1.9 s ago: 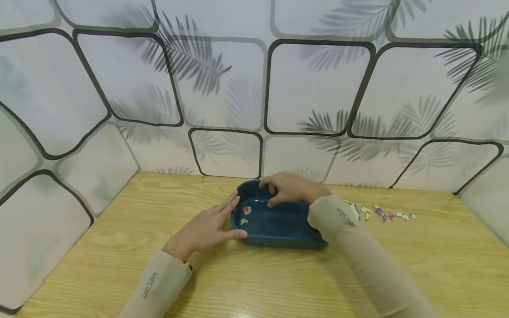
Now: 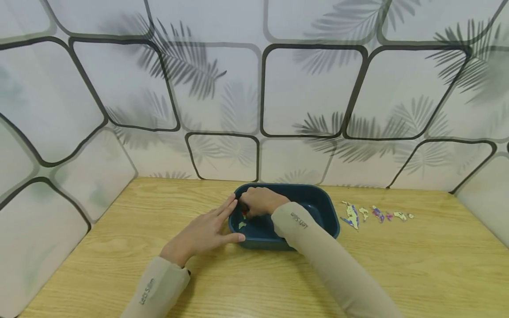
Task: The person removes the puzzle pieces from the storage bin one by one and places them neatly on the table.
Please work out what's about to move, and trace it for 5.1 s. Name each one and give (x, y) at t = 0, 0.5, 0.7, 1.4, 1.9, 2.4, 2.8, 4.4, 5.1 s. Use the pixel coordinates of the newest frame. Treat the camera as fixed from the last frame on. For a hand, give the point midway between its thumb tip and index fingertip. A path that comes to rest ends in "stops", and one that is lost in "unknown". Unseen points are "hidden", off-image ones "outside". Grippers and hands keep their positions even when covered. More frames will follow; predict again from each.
red multicolored puzzle piece: (245, 210) (254, 205) (263, 197) (289, 190) (305, 189) (323, 188) (334, 188) (396, 198) (420, 212)
right hand: (245, 217) (255, 207) (264, 199) (289, 192) (304, 191) (321, 191) (333, 191) (394, 202) (421, 215)

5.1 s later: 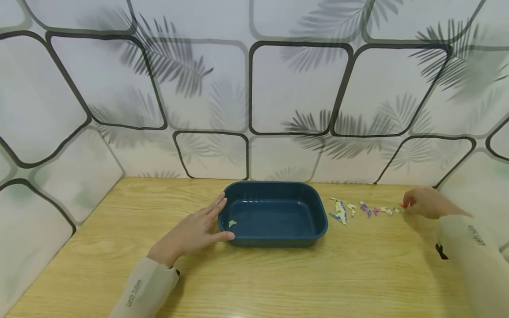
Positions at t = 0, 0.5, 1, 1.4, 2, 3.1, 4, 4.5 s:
right hand: (406, 210) (403, 199) (367, 180) (330, 175) (301, 175) (262, 191) (240, 212) (237, 218)

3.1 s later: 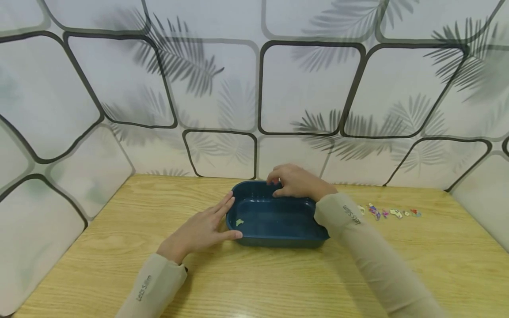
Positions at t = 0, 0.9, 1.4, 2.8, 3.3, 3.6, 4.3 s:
pale green puzzle piece: (239, 222) (239, 222) (239, 222) (246, 217) (257, 202) (268, 196) (296, 191)
right hand: (270, 191) (248, 211) (244, 217) (247, 217) (258, 202) (269, 198) (298, 191)

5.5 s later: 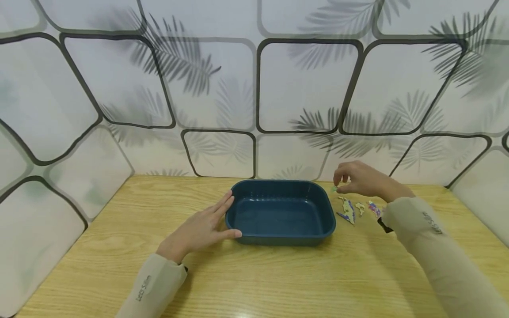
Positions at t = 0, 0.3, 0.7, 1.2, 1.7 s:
pale green puzzle piece: (334, 189) (344, 189) (356, 190) (371, 193) hidden
right hand: (336, 189) (344, 191) (356, 191) (371, 194) unknown

